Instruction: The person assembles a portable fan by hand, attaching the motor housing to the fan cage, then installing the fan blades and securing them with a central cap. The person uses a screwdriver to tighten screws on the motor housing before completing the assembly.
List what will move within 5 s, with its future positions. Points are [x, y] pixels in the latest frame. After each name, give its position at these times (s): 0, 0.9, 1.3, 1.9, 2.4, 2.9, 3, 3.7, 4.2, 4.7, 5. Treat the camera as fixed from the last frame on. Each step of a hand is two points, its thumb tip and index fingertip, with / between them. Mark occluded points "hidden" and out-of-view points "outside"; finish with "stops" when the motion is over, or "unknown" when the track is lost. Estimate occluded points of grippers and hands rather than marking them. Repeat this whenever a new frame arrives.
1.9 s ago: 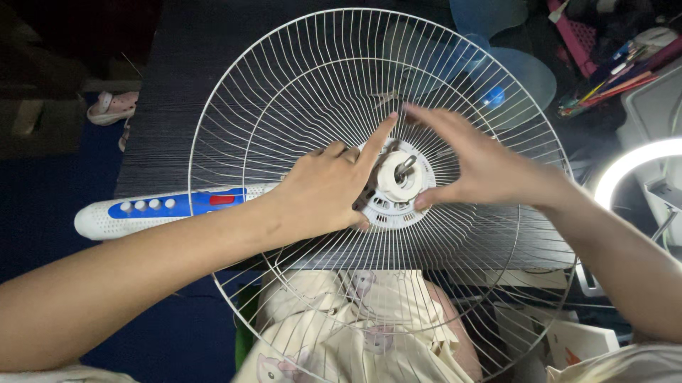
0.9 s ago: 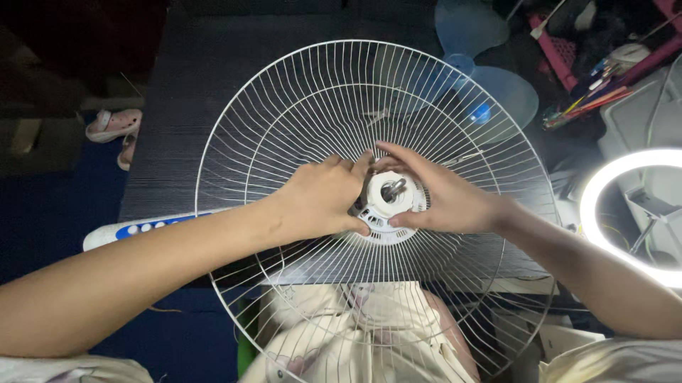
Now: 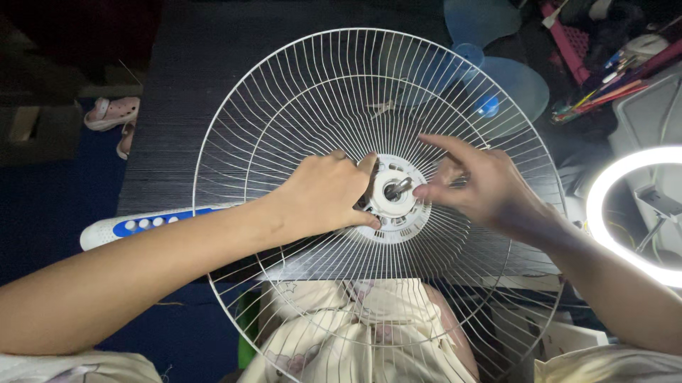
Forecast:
translucent blue fan blade: [466, 61] [466, 61] [466, 61] [466, 61] [466, 61] [466, 61] [466, 61] [466, 61] [468, 59] [469, 58] [482, 50]
left hand: [374, 234]/[363, 153] [374, 233]/[365, 153] [373, 232]/[365, 151] [379, 230]/[377, 143] [371, 200]/[384, 145] [371, 183]/[379, 150] [372, 184]/[380, 151] [381, 228]/[374, 161] [354, 261]/[382, 193] [361, 264]/[383, 195] [364, 266]/[384, 194]
right hand: [421, 198]/[423, 138] [427, 163]/[422, 138] [433, 150]/[425, 123] [423, 186]/[415, 138] [406, 222]/[400, 155] [386, 226]/[414, 181] [383, 224]/[417, 186] [488, 76]/[512, 62] [473, 84]/[472, 76] [454, 84]/[462, 46] [470, 73]/[477, 40]

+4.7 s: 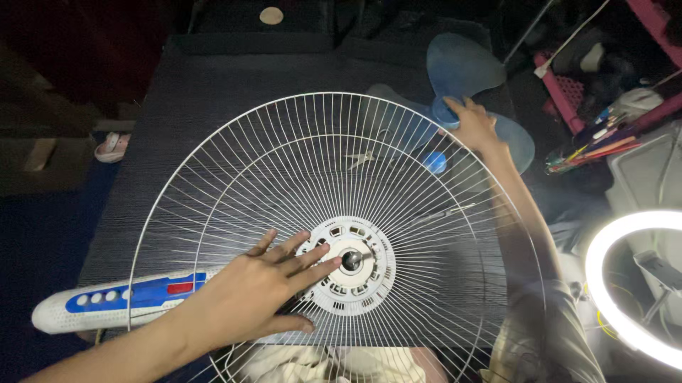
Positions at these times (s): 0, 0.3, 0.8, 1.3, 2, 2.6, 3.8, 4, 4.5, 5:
translucent blue fan blade: [449, 111] [460, 104] [622, 30] [391, 224] [344, 260] [340, 258] [346, 267] [349, 266] [356, 260] [345, 260]
blue blade cap: [435, 163] [435, 163] [435, 163] hidden hidden hidden hidden hidden [459, 155] [352, 262]
left hand: [310, 337]/[339, 260] [312, 339]/[340, 259] [314, 330]/[328, 246] outside outside outside outside/[202, 358] outside/[225, 343] [342, 302]/[342, 219] [339, 301]/[348, 222]
right hand: [437, 134]/[443, 97] [451, 124]/[456, 94] [619, 46]/[662, 1] [416, 255]/[404, 201] [382, 286]/[372, 233] [366, 297]/[359, 240] [393, 298]/[405, 220] [587, 126]/[599, 107] [469, 141]/[475, 123] [374, 280]/[355, 248]

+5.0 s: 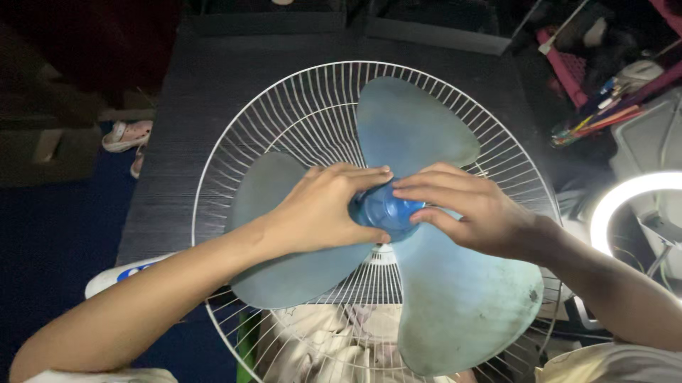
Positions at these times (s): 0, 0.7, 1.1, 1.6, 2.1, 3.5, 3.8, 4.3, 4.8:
right hand: [415, 221]/[398, 193] [398, 239]/[382, 206] [414, 234]/[422, 202] [398, 224]/[408, 187] [404, 224]/[413, 190] [423, 194]/[416, 159] [401, 224]/[391, 182] [394, 245]/[383, 213] [397, 225]/[408, 188]

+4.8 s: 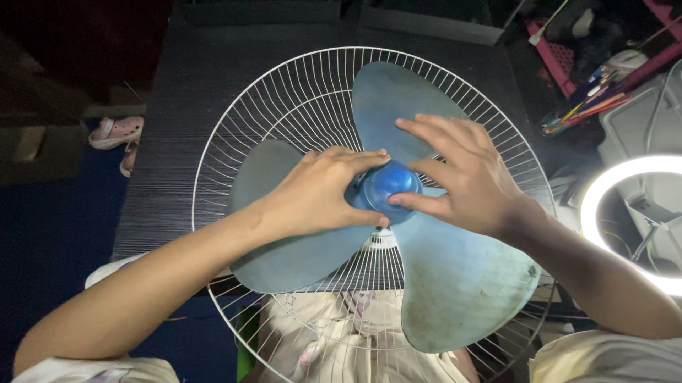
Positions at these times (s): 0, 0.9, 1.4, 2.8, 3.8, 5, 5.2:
left hand: [381, 228]/[384, 156] [384, 228]/[383, 153] [380, 233]/[381, 156] [382, 229]/[366, 108] [369, 218]/[358, 109] [295, 335]/[314, 303] [296, 324]/[310, 295]
right hand: [397, 206]/[407, 169] [416, 198]/[376, 181] [407, 204]/[385, 187] [393, 195]/[365, 175] [385, 207]/[386, 168] [377, 195]/[408, 168] [379, 176]/[397, 173]

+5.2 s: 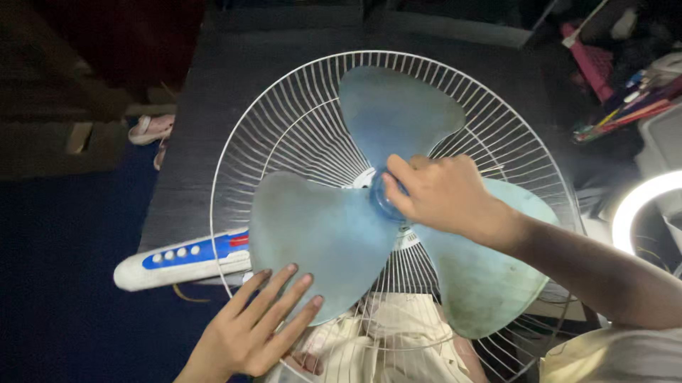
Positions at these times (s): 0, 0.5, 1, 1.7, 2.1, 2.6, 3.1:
white wire fan cage: [392, 210] [393, 220] [383, 212] [332, 222] [331, 220] [324, 179] [334, 140]
white fan body with blue control panel: [237, 249] [246, 241] [256, 254] [266, 265] [219, 263] [227, 227] [238, 209]
translucent blue fan blade: [397, 194] [392, 206] [397, 199] [348, 210] [347, 206] [322, 141] [345, 115]
blue blade cap: [399, 188] [396, 201] [396, 189] [361, 196] [346, 199] [317, 129] [346, 104]
left hand: [299, 319]/[314, 293] [281, 311]/[293, 279] outside/[311, 283] [302, 298]/[271, 251] [220, 297]/[190, 246] [240, 247]/[212, 213] [260, 225]/[227, 194]
right hand: [388, 179]/[407, 177] [389, 202]/[404, 186] [390, 165]/[406, 168] [335, 192]/[357, 192] [566, 254]/[616, 215] [489, 187]/[492, 144] [479, 240]/[461, 218]

